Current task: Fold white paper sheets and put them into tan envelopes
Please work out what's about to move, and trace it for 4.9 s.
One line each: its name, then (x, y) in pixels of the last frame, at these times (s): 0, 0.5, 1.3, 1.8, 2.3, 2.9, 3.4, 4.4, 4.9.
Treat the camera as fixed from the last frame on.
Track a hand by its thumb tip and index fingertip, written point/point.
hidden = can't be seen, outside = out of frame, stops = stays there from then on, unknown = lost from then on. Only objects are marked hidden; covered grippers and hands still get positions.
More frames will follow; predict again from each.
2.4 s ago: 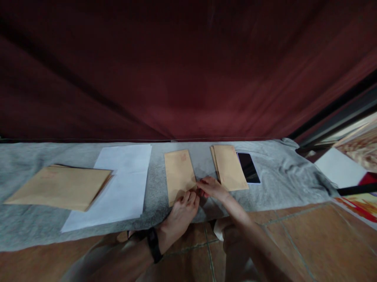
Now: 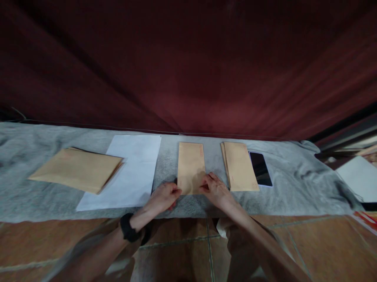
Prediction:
left hand: (182, 191)/(178, 199) (187, 171)/(186, 174) (202, 164)/(205, 154) (201, 194)/(207, 180) (204, 217)/(209, 199) (203, 166)/(205, 156) (202, 165)/(203, 154) (195, 197)/(199, 189) (204, 164)/(203, 152)
right hand: (202, 188)/(202, 186) (203, 192)/(203, 191) (203, 189)/(203, 192) (208, 187)/(205, 191) (203, 183)/(196, 175) (204, 190)/(198, 177) (208, 190)/(200, 179) (207, 192)/(203, 195) (207, 190)/(203, 193)

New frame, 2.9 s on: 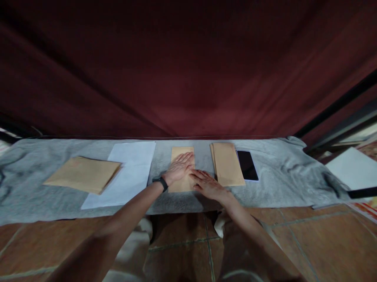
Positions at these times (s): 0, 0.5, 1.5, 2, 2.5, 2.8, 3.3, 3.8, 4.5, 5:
small tan envelope: (183, 168) (182, 169) (183, 168) (183, 169) (183, 168) (183, 168) (183, 169) (182, 167) (183, 154) (187, 148)
left hand: (193, 166)/(195, 157) (192, 166)/(193, 156) (183, 193)/(188, 187) (194, 164)/(194, 154) (194, 176)/(196, 165) (191, 200)/(197, 186) (188, 192)/(189, 179) (185, 187)/(192, 179) (169, 160)/(174, 159) (183, 168)/(181, 169)
right hand: (194, 188)/(188, 177) (197, 188)/(190, 178) (196, 189)/(192, 191) (195, 187)/(192, 190) (195, 186)/(193, 191) (198, 184)/(196, 188) (195, 177)/(197, 183) (194, 174)/(197, 183) (184, 171)/(183, 169) (192, 167)/(191, 163)

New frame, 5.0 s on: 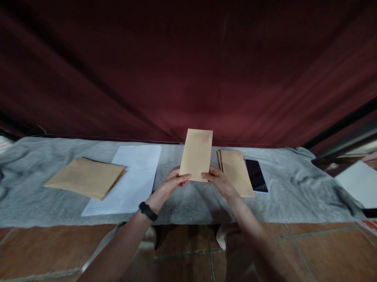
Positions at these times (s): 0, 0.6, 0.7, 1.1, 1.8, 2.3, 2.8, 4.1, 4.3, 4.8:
small tan envelope: (197, 155) (195, 153) (194, 152) (194, 153) (191, 152) (194, 153) (191, 150) (188, 163) (191, 168) (193, 171)
left hand: (192, 176)/(188, 176) (193, 178)/(191, 177) (193, 178)/(191, 178) (191, 180)/(190, 179) (191, 178)/(191, 178) (190, 177)/(190, 177) (189, 173)/(191, 173) (188, 180)/(188, 177) (187, 184)/(186, 179) (187, 186)/(181, 181)
right hand: (201, 175)/(200, 170) (200, 178)/(200, 174) (201, 178)/(200, 174) (201, 178)/(200, 173) (198, 176)/(199, 174) (203, 175)/(204, 177) (202, 176)/(197, 166) (206, 177)/(208, 177) (204, 188)/(206, 187) (207, 184)/(207, 184)

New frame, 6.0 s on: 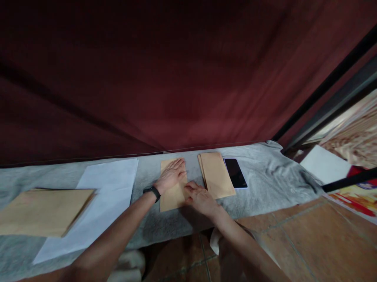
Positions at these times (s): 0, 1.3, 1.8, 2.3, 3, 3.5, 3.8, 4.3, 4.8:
left hand: (185, 173)/(185, 163) (184, 225)/(189, 207) (185, 224)/(188, 207) (182, 221)/(186, 207) (209, 191)/(209, 192) (210, 193)/(210, 194) (208, 194)/(209, 194) (211, 197)/(208, 189) (211, 199)/(212, 192)
right hand: (188, 199)/(184, 194) (188, 189)/(186, 188) (188, 204)/(183, 195) (206, 209)/(197, 199) (241, 196)/(234, 192) stops

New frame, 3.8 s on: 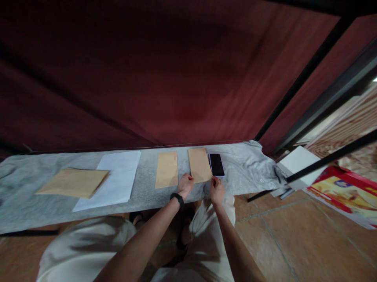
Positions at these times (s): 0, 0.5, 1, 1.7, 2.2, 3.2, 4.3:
left hand: (192, 179)/(193, 180) (194, 182)/(193, 176) (194, 183)/(195, 179) (194, 149)/(193, 146) (194, 150)/(195, 151) (170, 183)/(171, 173) (175, 163)/(179, 157)
right hand: (214, 180)/(212, 178) (214, 181)/(212, 178) (215, 180)/(212, 178) (208, 189)/(204, 183) (207, 186)/(204, 182) (202, 190)/(197, 187) (172, 196)/(168, 185)

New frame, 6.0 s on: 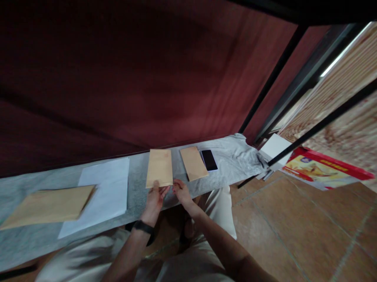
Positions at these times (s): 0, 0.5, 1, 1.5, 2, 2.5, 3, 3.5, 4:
left hand: (157, 181)/(160, 179) (167, 191)/(171, 193) (173, 200)/(172, 187) (174, 182)/(176, 173) (174, 166)/(177, 159) (174, 190)/(176, 179) (172, 205)/(173, 190) (162, 202)/(160, 191) (159, 191)/(156, 186)

